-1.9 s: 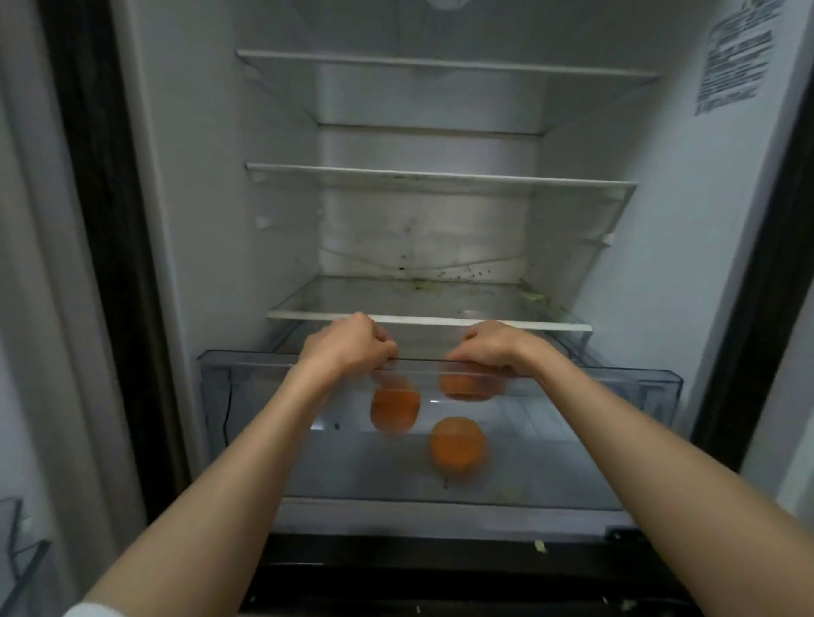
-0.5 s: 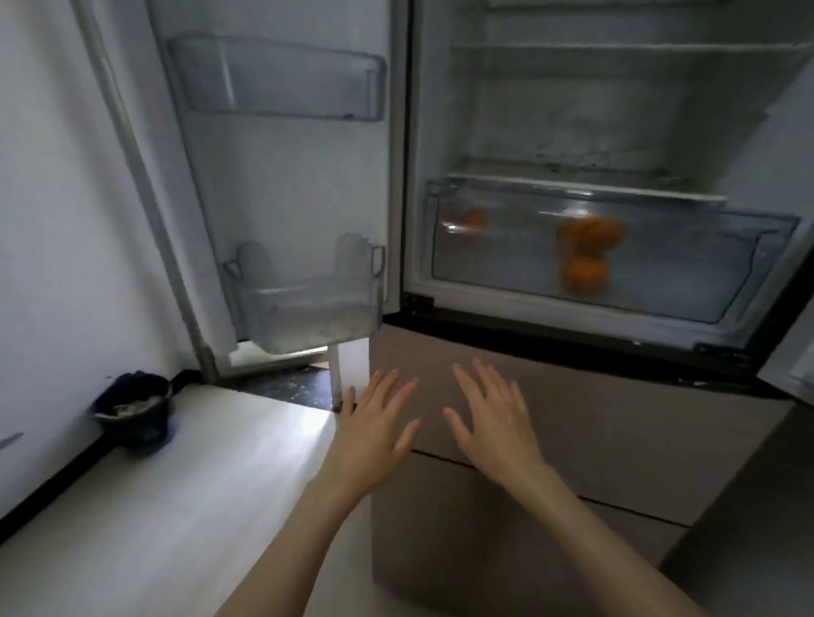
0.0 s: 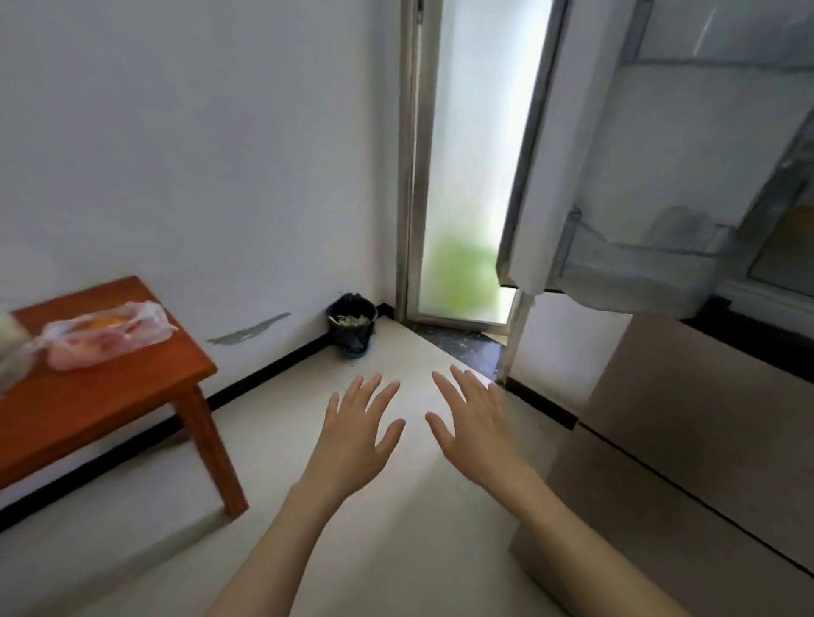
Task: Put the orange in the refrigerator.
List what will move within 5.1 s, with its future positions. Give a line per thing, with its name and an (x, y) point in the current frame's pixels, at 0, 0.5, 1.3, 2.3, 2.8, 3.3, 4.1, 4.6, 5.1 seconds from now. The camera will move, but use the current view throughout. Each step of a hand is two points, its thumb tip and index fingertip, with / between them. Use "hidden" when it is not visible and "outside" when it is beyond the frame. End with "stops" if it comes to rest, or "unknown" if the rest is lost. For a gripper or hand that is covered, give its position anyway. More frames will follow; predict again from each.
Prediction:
orange: hidden hidden hidden (81, 370) (65, 345) (74, 307) (251, 334) (451, 395) (671, 417)
orange: (107, 323) (107, 323) (107, 323) (103, 338) (95, 310) (114, 276) (271, 327) (490, 399) (783, 395)
left hand: (402, 413)/(395, 374) (170, 360)/(159, 335) (67, 309)/(72, 302) (72, 353)/(72, 335) (67, 323)/(54, 317) (70, 284)/(59, 284) (232, 315)/(244, 301) (420, 384)/(449, 366) (660, 397)/(674, 363)
right hand: (426, 406)/(434, 363) (203, 354)/(209, 322) (109, 286)/(107, 283) (97, 344)/(82, 327) (77, 316)/(86, 298) (93, 269)/(113, 267) (260, 321)/(295, 314) (471, 399)/(513, 386) (759, 370)/outside

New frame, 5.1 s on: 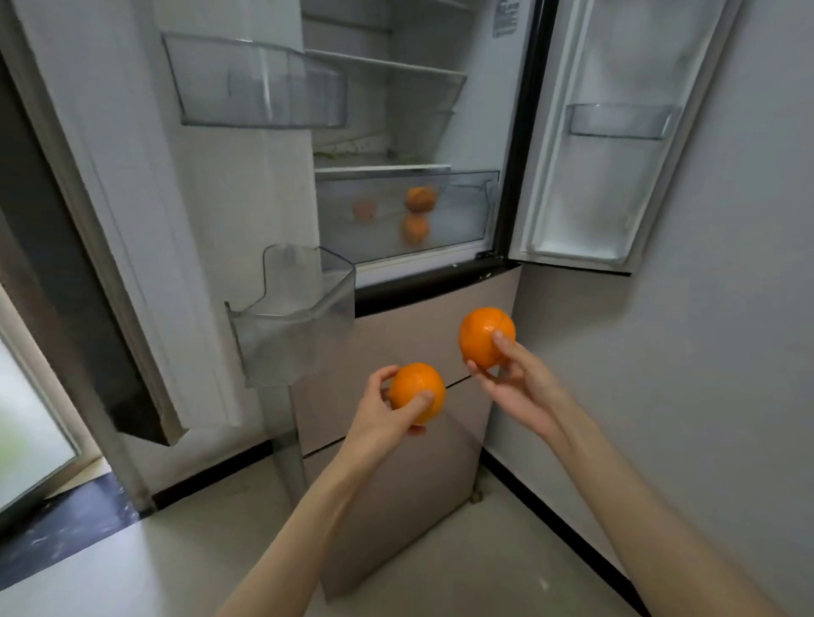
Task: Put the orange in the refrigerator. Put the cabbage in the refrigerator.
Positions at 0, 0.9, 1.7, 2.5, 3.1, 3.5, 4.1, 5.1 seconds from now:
orange: (417, 392) (416, 147) (423, 177) (423, 177) (423, 177) (423, 177) (423, 177) hidden
orange: (487, 337) (469, 138) (444, 194) (444, 194) (444, 194) (444, 194) (444, 194) hidden
clear plastic fridge drawer: (404, 216) (404, 216) (404, 216) (421, 211) (421, 204) (405, 194) (401, 187) (415, 201)
left hand: (431, 390)/(403, 361) (436, 142)/(411, 123) (374, 192)/(370, 187) (410, 175)/(405, 175) (403, 183)/(397, 172) (393, 185)/(379, 173) (385, 192)/(374, 164) (395, 493)/(337, 489)
right hand: (489, 336)/(480, 329) (456, 137)/(457, 132) (417, 195)/(416, 197) (443, 172)/(435, 171) (439, 179)/(431, 170) (423, 182)/(417, 168) (408, 190)/(406, 162) (392, 445)/(345, 417)

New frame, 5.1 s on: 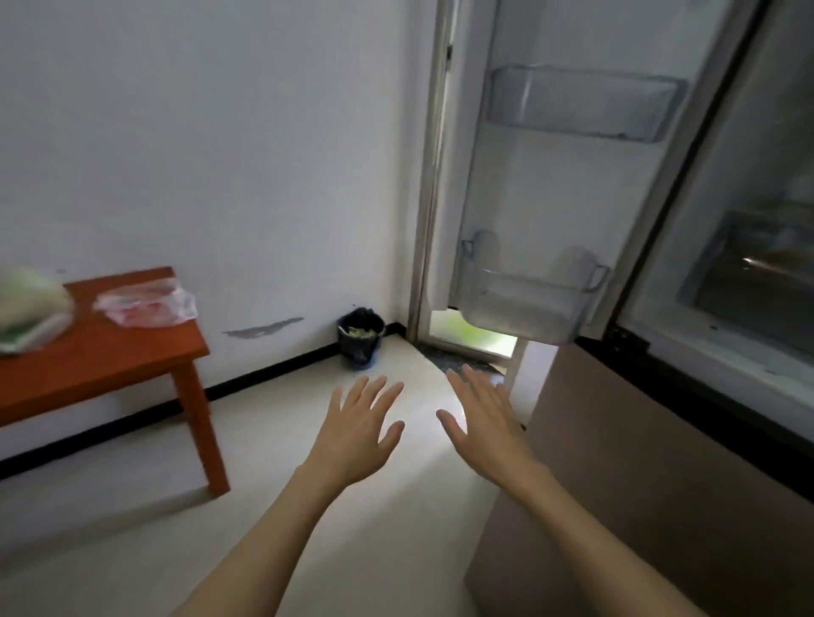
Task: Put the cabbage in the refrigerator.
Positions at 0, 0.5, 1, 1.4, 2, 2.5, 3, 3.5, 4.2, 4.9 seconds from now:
large clear plastic bag: (31, 313) (31, 313) (31, 313) (31, 313) (31, 313) (4, 311) (3, 318) outside (7, 319) outside
left hand: (403, 415)/(399, 374) (103, 394)/(102, 360) (49, 316)/(42, 295) (25, 293)/(13, 274) outside outside outside outside (2, 289)/(2, 288) outside
right hand: (437, 403)/(447, 360) (143, 369)/(158, 332) (102, 301)/(111, 277) (68, 261)/(81, 254) outside/(5, 242) (28, 288)/(47, 299) (71, 306)/(64, 314) (46, 274)/(55, 270) (81, 293)/(75, 299) (63, 274)/(65, 284)

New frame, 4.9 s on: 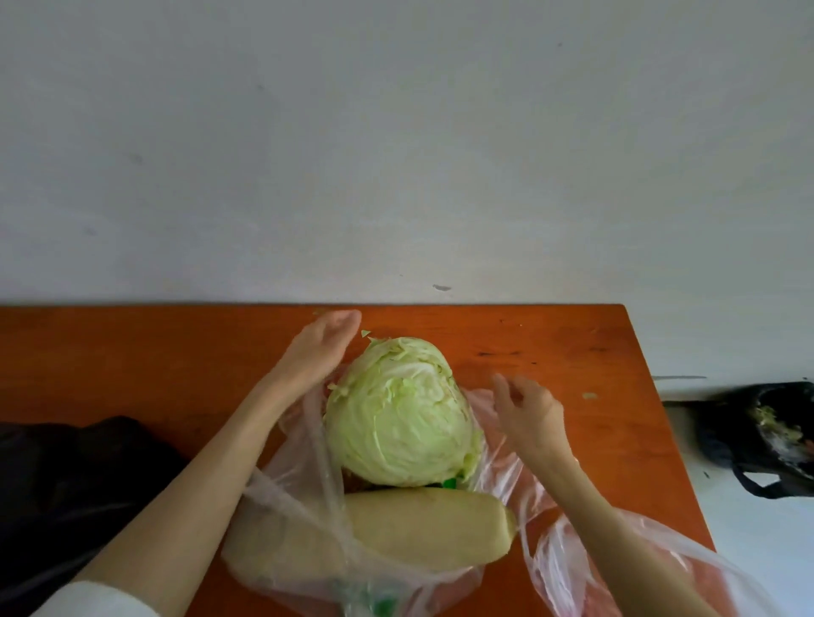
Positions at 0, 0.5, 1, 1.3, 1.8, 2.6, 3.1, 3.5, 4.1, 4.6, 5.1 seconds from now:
green cabbage: (401, 413) (400, 414) (419, 391) (543, 463) hidden hidden hidden hidden hidden hidden hidden
left hand: (363, 310)/(360, 309) (376, 401)/(383, 346) (434, 438)/(383, 289) unknown
right hand: (492, 375)/(488, 403) (407, 455)/(441, 394) (443, 459)/(474, 370) outside/(685, 284) unknown

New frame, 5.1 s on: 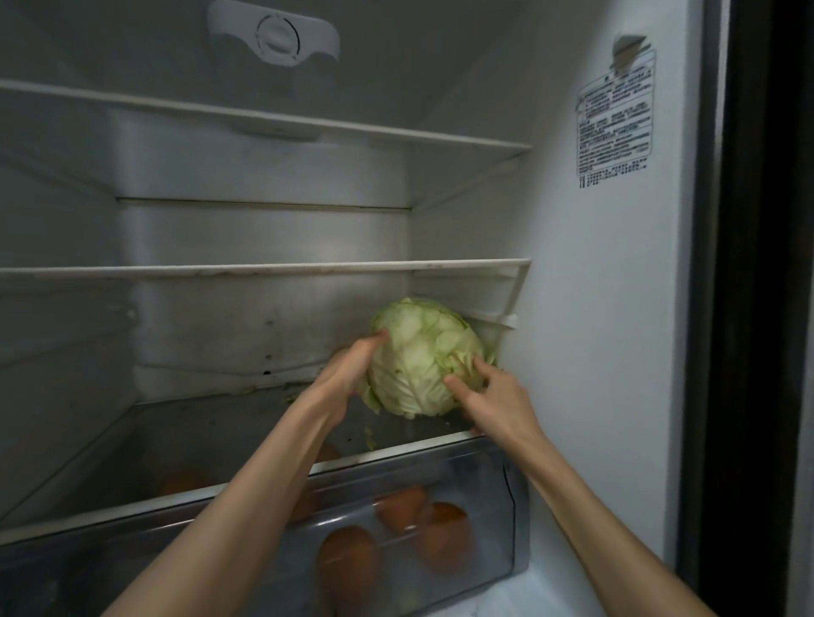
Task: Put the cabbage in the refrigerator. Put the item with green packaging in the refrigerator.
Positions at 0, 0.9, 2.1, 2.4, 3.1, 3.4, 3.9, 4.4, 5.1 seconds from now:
left hand: (385, 327)/(389, 340) (407, 382)/(374, 344) unknown
right hand: (437, 373)/(465, 354) (446, 390)/(465, 368) unknown

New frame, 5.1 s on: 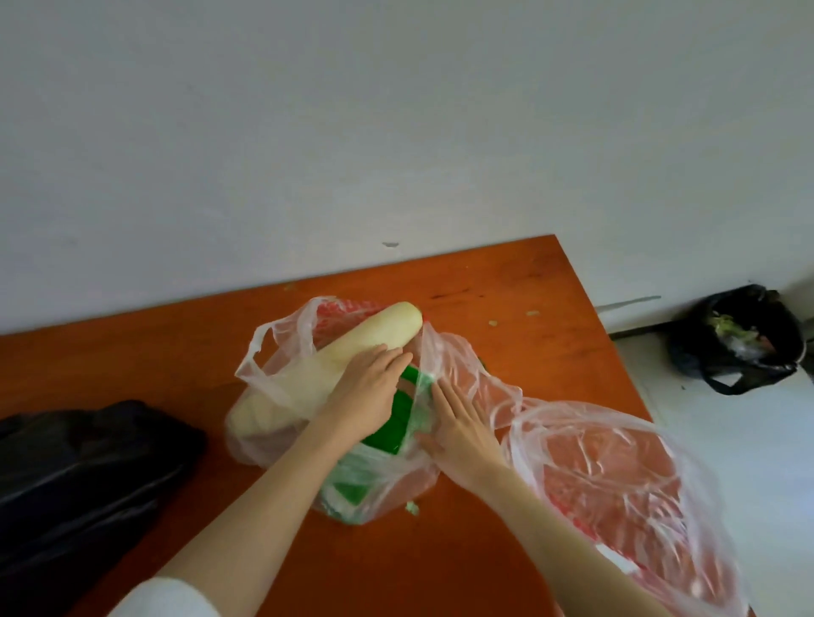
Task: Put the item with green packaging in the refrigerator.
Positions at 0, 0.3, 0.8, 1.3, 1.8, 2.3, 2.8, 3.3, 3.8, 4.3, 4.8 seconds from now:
green and clear food packet: (382, 433) (391, 427) (367, 402) (345, 429) hidden hidden hidden hidden hidden hidden hidden
large clear plastic bag: (362, 413) (369, 409) (369, 413) (334, 443) (334, 443) hidden hidden hidden hidden hidden hidden
left hand: (391, 379)/(410, 339) (403, 385)/(415, 362) (364, 347)/(368, 346) (319, 295)/(331, 308) unknown
right hand: (417, 428)/(432, 372) (426, 436)/(443, 380) (428, 436)/(449, 383) (434, 438)/(477, 368) outside unknown

